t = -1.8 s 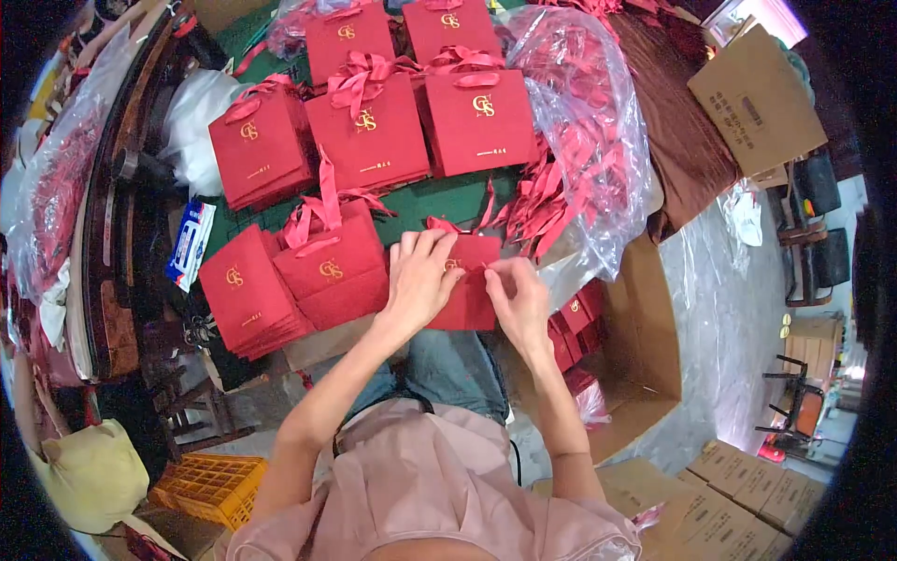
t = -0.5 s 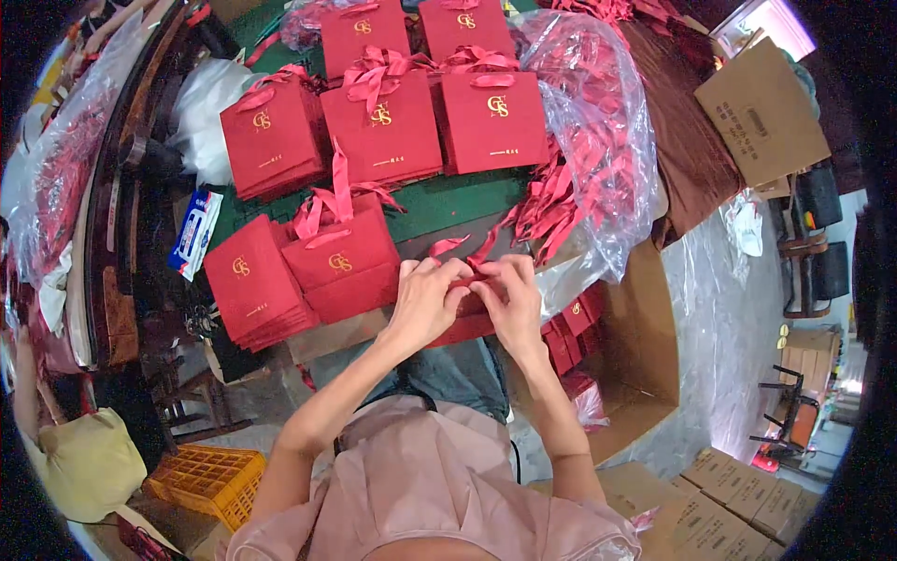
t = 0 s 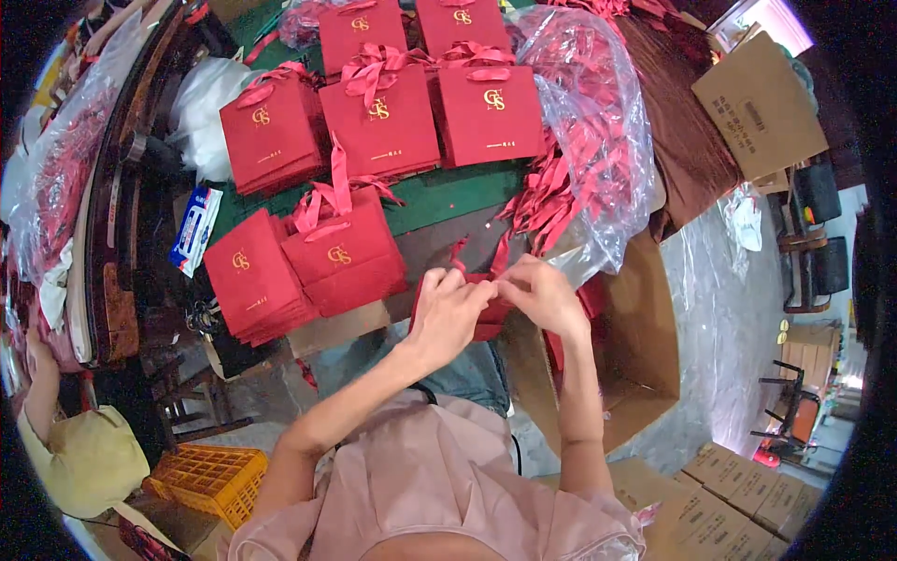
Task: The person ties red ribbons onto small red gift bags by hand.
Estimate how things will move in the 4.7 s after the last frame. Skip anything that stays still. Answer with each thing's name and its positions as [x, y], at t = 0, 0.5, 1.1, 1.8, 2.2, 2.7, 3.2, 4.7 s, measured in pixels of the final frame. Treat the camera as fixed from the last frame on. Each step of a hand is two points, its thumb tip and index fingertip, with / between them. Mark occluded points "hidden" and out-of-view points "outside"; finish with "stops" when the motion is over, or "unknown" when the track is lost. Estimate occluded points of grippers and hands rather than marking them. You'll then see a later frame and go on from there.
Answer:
red gift bag with gold logo: [464, 307] [464, 308] [459, 311] [461, 309] [461, 302] [474, 298] [483, 302] [483, 306]
red satin ribbon: [500, 257] [494, 255] [494, 263] [486, 282] [489, 267] [490, 300] [506, 294] [500, 293]
left hand: [483, 304]/[489, 294] [487, 300]/[479, 293] [482, 304]/[478, 295] [474, 285]/[466, 277] [488, 293]/[474, 272] [461, 333]/[465, 325] [455, 323]/[450, 308] [449, 290]/[454, 281]
right hand: [500, 286]/[504, 283] [488, 281]/[492, 279] [493, 289]/[490, 286] [509, 284]/[511, 280] [492, 280]/[492, 280] [509, 257]/[514, 256] [451, 337]/[456, 310] [467, 298]/[477, 299]

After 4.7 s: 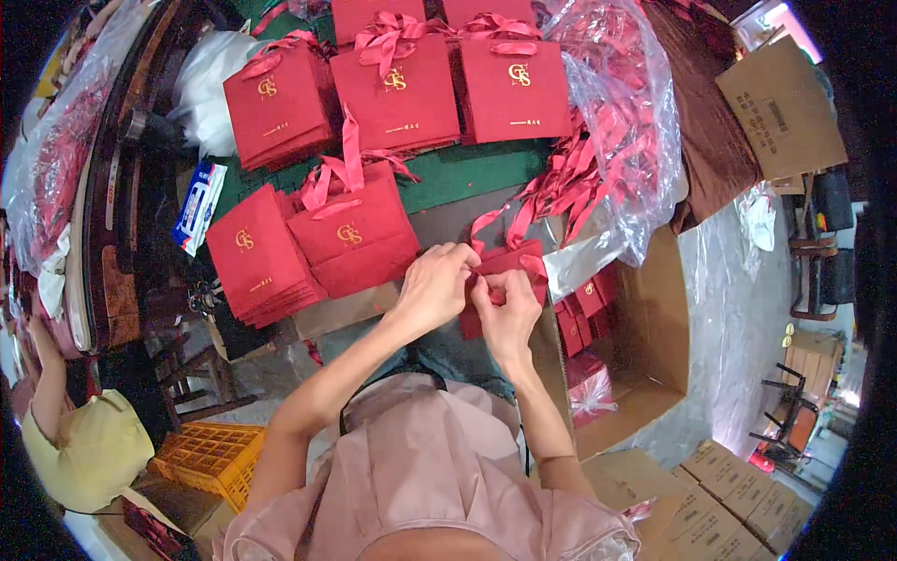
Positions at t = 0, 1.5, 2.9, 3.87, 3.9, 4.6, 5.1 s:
red gift bag with gold logo: [498, 290] [489, 305] [482, 300] [492, 283] [494, 287] [394, 247] [367, 239]
red satin ribbon: [516, 276] [493, 302] [490, 293] [507, 273] [508, 276] [399, 207] [363, 200]
left hand: [462, 271]/[468, 262] [472, 291]/[475, 282] [477, 246]/[469, 235] [486, 290]/[466, 244] [487, 295]/[468, 249] [386, 254]/[359, 212] [357, 257]/[303, 212]
right hand: [481, 281]/[492, 282] [492, 280]/[492, 279] [504, 237]/[510, 235] [533, 229]/[530, 229] [532, 230]/[529, 229] [516, 224]/[523, 191] [416, 254]/[438, 202]

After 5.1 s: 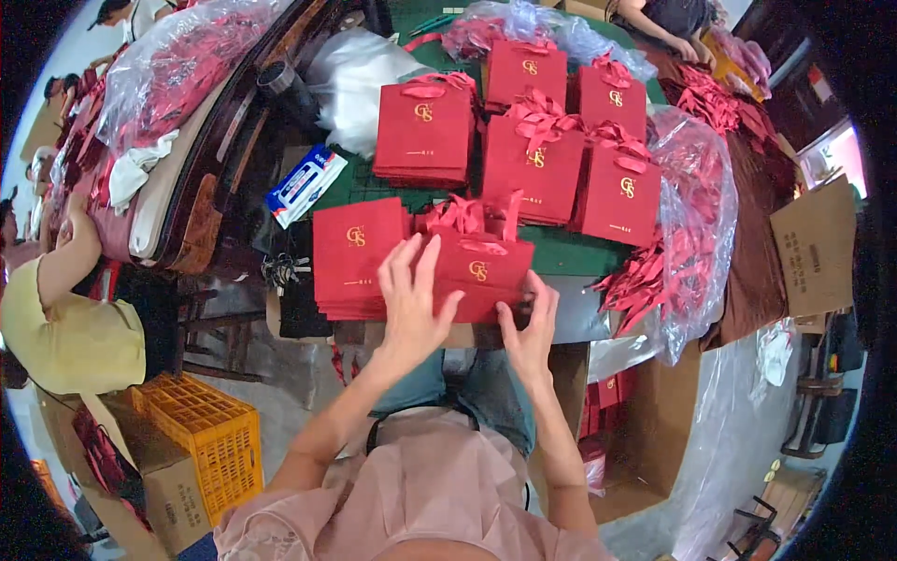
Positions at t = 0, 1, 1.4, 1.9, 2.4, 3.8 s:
red gift bag with gold logo: [476, 280] [459, 288] stops
red satin ribbon: [484, 247] [463, 260] stops
red gift bag with gold logo: [357, 250] [360, 258] [351, 272] [525, 354] [522, 351] [530, 363]
left hand: [454, 292]/[430, 236] [345, 220]/[332, 211] [309, 240]/[304, 240] [532, 341]/[526, 333] [538, 326]/[541, 318] [544, 330]/[549, 323]
right hand: [498, 307]/[533, 270] [460, 311]/[516, 273] [536, 307]/[550, 287] [595, 291]/[600, 288] [575, 347]/[581, 338] [560, 345]/[566, 341]

